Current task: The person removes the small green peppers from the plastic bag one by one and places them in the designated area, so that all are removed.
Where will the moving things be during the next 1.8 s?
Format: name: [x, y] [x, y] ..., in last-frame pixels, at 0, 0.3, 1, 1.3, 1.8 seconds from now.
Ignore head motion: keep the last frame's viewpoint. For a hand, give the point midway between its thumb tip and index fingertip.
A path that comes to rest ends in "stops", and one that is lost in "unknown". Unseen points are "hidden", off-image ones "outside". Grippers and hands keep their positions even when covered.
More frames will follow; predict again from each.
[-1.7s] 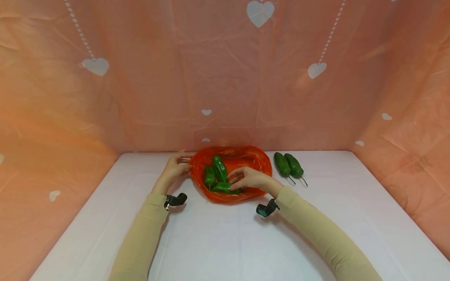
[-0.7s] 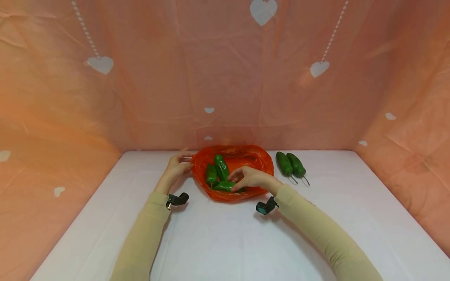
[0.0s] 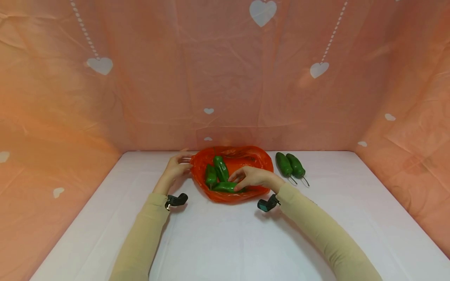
small green pepper: [229, 187] [230, 186] [230, 177] [231, 173] [236, 161]
right hand: [228, 187] [232, 185] [233, 176] [234, 172] [239, 162]

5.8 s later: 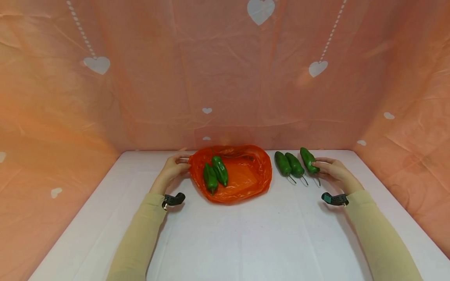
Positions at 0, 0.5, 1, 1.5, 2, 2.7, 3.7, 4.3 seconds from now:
right hand: [311, 162] [309, 163] [307, 164] [308, 165] [312, 164] [317, 154] [305, 133] [290, 131]

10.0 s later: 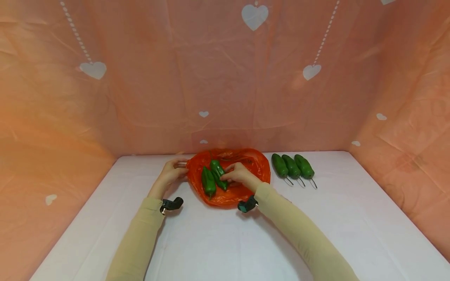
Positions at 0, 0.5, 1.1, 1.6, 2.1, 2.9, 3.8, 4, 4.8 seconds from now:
small green pepper: [219, 174] [222, 174] [222, 174] [226, 172] [232, 168] [240, 158] [253, 153] [256, 153] [266, 151]
right hand: [219, 176] [222, 175] [223, 175] [227, 172] [233, 167] [243, 156] [255, 150] [258, 149] [268, 144]

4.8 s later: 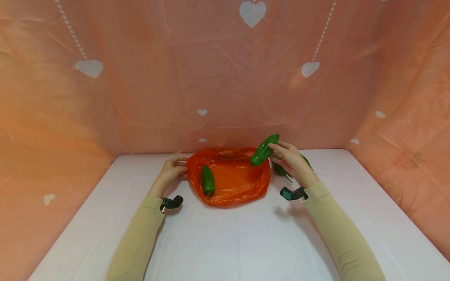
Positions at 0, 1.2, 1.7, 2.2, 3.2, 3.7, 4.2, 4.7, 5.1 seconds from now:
small green pepper: [265, 150] [292, 139] [302, 144] [311, 150] [318, 156] [319, 159] [319, 162] [317, 162] [315, 163]
right hand: [266, 143] [296, 131] [302, 137] [310, 141] [317, 148] [317, 151] [317, 154] [317, 157] [316, 158]

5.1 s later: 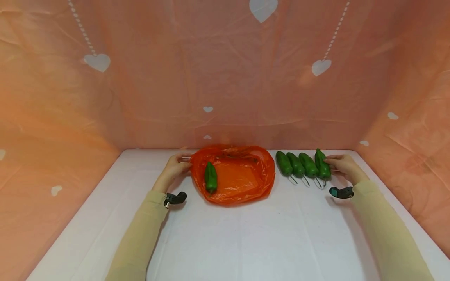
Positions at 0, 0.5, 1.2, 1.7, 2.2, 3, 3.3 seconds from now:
right hand: [323, 159] [323, 159] [323, 159] [328, 155] [331, 140] [308, 133] [299, 132]

